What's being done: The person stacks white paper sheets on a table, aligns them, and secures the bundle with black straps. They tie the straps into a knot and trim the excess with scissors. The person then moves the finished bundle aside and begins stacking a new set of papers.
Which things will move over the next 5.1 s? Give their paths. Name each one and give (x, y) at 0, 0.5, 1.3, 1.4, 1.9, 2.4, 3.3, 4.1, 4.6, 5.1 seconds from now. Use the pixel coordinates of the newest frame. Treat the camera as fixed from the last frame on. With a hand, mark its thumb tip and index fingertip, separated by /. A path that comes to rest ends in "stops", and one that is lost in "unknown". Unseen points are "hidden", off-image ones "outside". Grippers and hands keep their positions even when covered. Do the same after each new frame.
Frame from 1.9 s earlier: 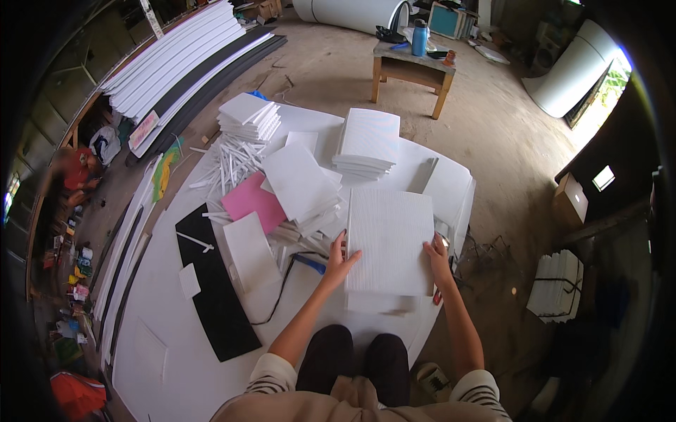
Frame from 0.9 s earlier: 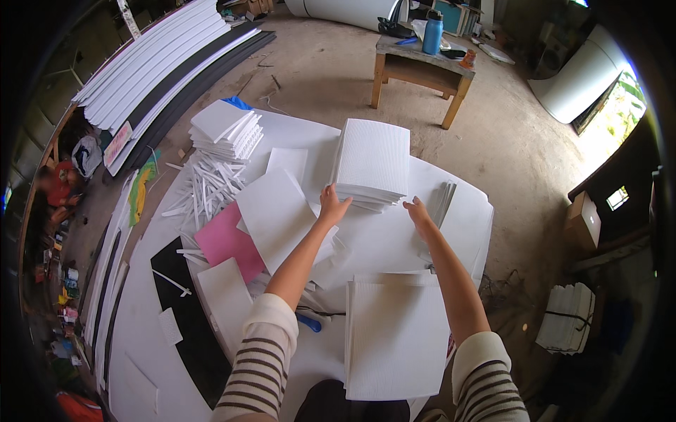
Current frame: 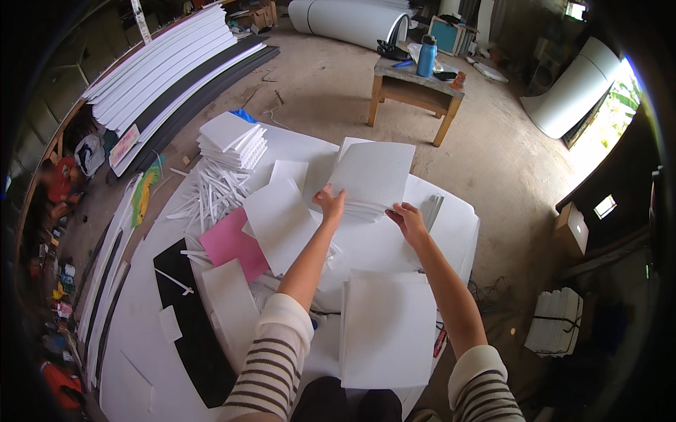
stack of white foam sheets: (388, 329) (388, 329) (386, 330) (389, 328) (387, 317) (385, 322) (377, 318) (378, 316) (375, 318) (371, 321)
small batch of white foam sheets: (370, 175) (402, 240) (390, 336) (393, 334) hidden hidden hidden hidden hidden hidden
black strap: (325, 313) (325, 313) (325, 313) (325, 313) (325, 313) (325, 313) (325, 313) (325, 313) (276, 334) (284, 333)
left hand: (345, 190)/(328, 185) (338, 242)/(325, 215) (354, 324)/(333, 302) (362, 322)/(342, 296) (332, 318)/(337, 305) (348, 336)/(353, 329) (340, 339)/(344, 333) (331, 321)/(330, 310) (325, 319)/(326, 318) (329, 326)/(331, 316)
right hand: (396, 206)/(394, 204) (461, 285)/(453, 267) (424, 322)/(427, 313) (424, 321)/(423, 314) (435, 313)/(423, 309) (426, 323)/(415, 320) (412, 323)/(401, 321) (410, 324)/(411, 316) (413, 337)/(414, 333) (414, 327)/(416, 326)

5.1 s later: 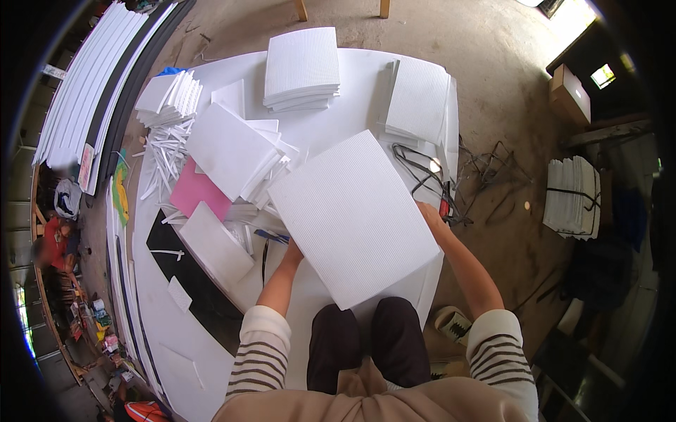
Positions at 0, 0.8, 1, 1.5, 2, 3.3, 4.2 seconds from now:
stack of white foam sheets: (356, 218) (347, 231) stops
black strap: (264, 258) (288, 238) (271, 246) (289, 242) (277, 240) (227, 251) (255, 242)
left hand: (318, 235)/(317, 224) (269, 227)/(267, 230) (238, 215)/(239, 220) (314, 188)/(313, 191) (247, 198)/(260, 205) (120, 254)/(131, 265) (190, 253)/(179, 252)
right hand: (408, 214)/(410, 213) (450, 188)/(457, 189) (457, 176)/(466, 177) (347, 132)/(360, 144) (340, 206)/(344, 189) (319, 232)/(316, 197) (333, 196)/(339, 189)

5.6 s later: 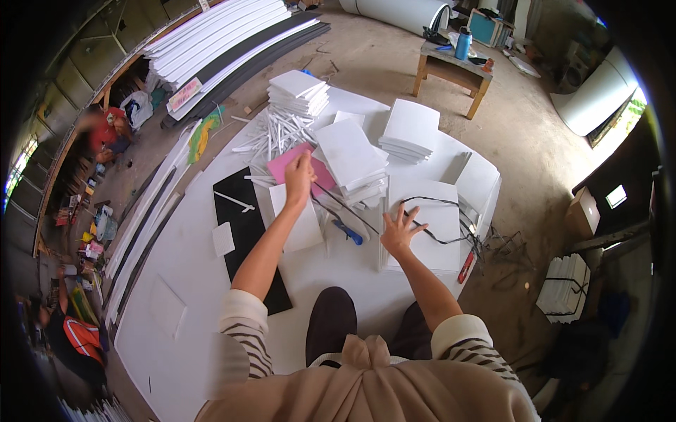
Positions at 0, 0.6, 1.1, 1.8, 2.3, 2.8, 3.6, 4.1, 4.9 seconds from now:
stack of white foam sheets: (423, 223) (423, 223) (423, 223) (423, 223) (423, 223) (423, 223) (403, 241) (415, 228) (415, 228)
black strap: (351, 211) (341, 218) (347, 218) (335, 198) (333, 208) (341, 216) (345, 202) (361, 211) (400, 200)
left hand: (306, 151)/(305, 167) (299, 183)/(290, 182) (315, 200)/(303, 194) (296, 154)/(290, 158) (296, 174)/(293, 170) (359, 239)/(358, 243) (363, 235)/(365, 238) (346, 181)/(353, 185) (439, 176)/(436, 170)
right hand: (390, 233)/(386, 217) (385, 221)/(395, 201) (388, 234)/(402, 210) (378, 237)/(390, 208) (475, 227)/(474, 224) (454, 243)/(451, 246) (470, 241)/(468, 242) (508, 202)/(501, 207) (412, 189)/(406, 191)

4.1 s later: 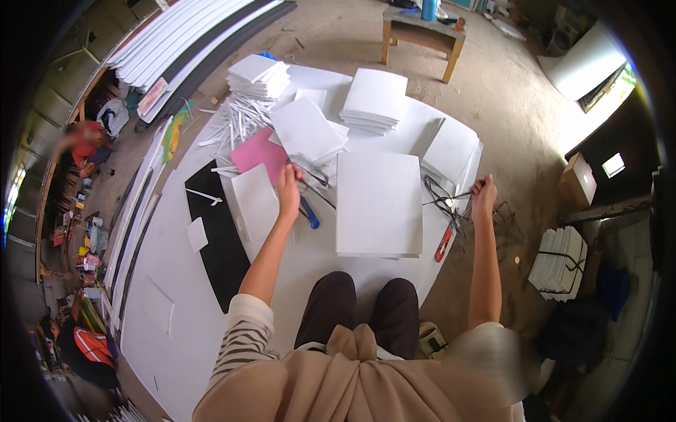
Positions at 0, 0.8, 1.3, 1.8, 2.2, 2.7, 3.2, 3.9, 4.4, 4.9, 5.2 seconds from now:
stack of white foam sheets: (379, 205) (379, 205) (379, 205) (379, 205) (379, 205) (379, 205) (379, 205) (368, 215) (381, 207) stops
black strap: (319, 194) (361, 179) (376, 155) (369, 157) (393, 162) (399, 153) (384, 157) (360, 162) (374, 157) (397, 165) (381, 160)
left hand: (293, 167)/(302, 169) (394, 150)/(393, 144) (381, 187)/(378, 179) (385, 176)/(383, 176) (387, 175)/(382, 173) (383, 174)/(379, 173) (378, 167)/(376, 171) (356, 163)/(355, 166) (377, 172)/(368, 162) (384, 159)/(379, 167) (376, 155)/(371, 163)
right hand: (487, 174)/(478, 180) (368, 166)/(363, 169) (380, 169)/(379, 191) (387, 164)/(378, 180) (420, 157)/(419, 148) (443, 169)/(436, 161) (427, 198)/(425, 191) (402, 213)/(403, 207) (457, 216)/(454, 215) (528, 140)/(537, 130) (402, 199)/(409, 193)

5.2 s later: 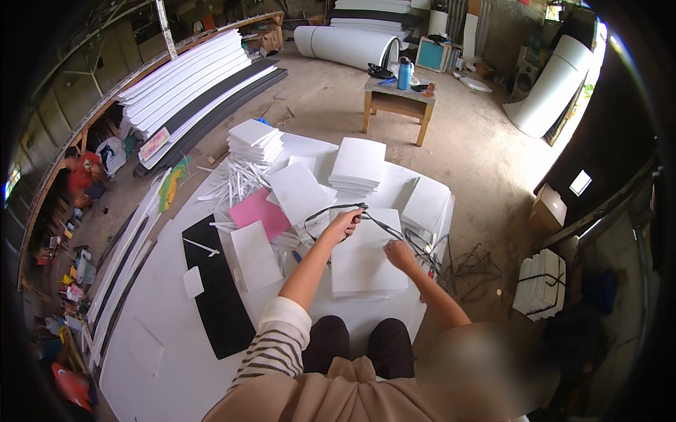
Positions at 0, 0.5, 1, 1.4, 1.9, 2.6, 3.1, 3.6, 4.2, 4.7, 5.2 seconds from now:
black strap: (368, 215) (369, 218) (379, 227) (368, 189) (369, 217) (365, 221) (366, 209) (370, 213) (364, 250) (368, 247) (375, 231)
left hand: (364, 209)/(361, 216) (360, 211)/(357, 215) (360, 204)/(361, 212) (367, 192)/(372, 194) (369, 207)/(369, 209) (365, 215)/(358, 221) (360, 206)/(353, 208) (308, 189)/(289, 189) (301, 208)/(297, 199) (352, 248)/(345, 242) (359, 228)/(357, 225)
right hand: (388, 246)/(393, 241) (387, 229)/(388, 224) (407, 220)/(399, 223) (376, 215)/(379, 215) (371, 207)/(372, 224) (386, 211)/(381, 212) (384, 200)/(376, 198) (485, 200)/(482, 210) (456, 273)/(461, 271) (383, 263)/(390, 254) (384, 250)/(389, 241)

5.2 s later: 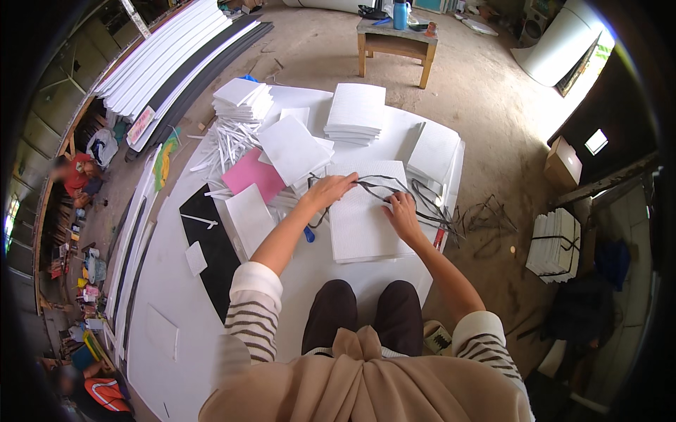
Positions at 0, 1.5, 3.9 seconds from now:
black strap: (372, 189) (367, 199) (364, 204)
left hand: (353, 186)/(351, 183) (358, 149)/(357, 154) (350, 146)/(338, 148)
right hand: (384, 208)/(389, 198) (382, 244)/(379, 239) (355, 244)/(358, 239)

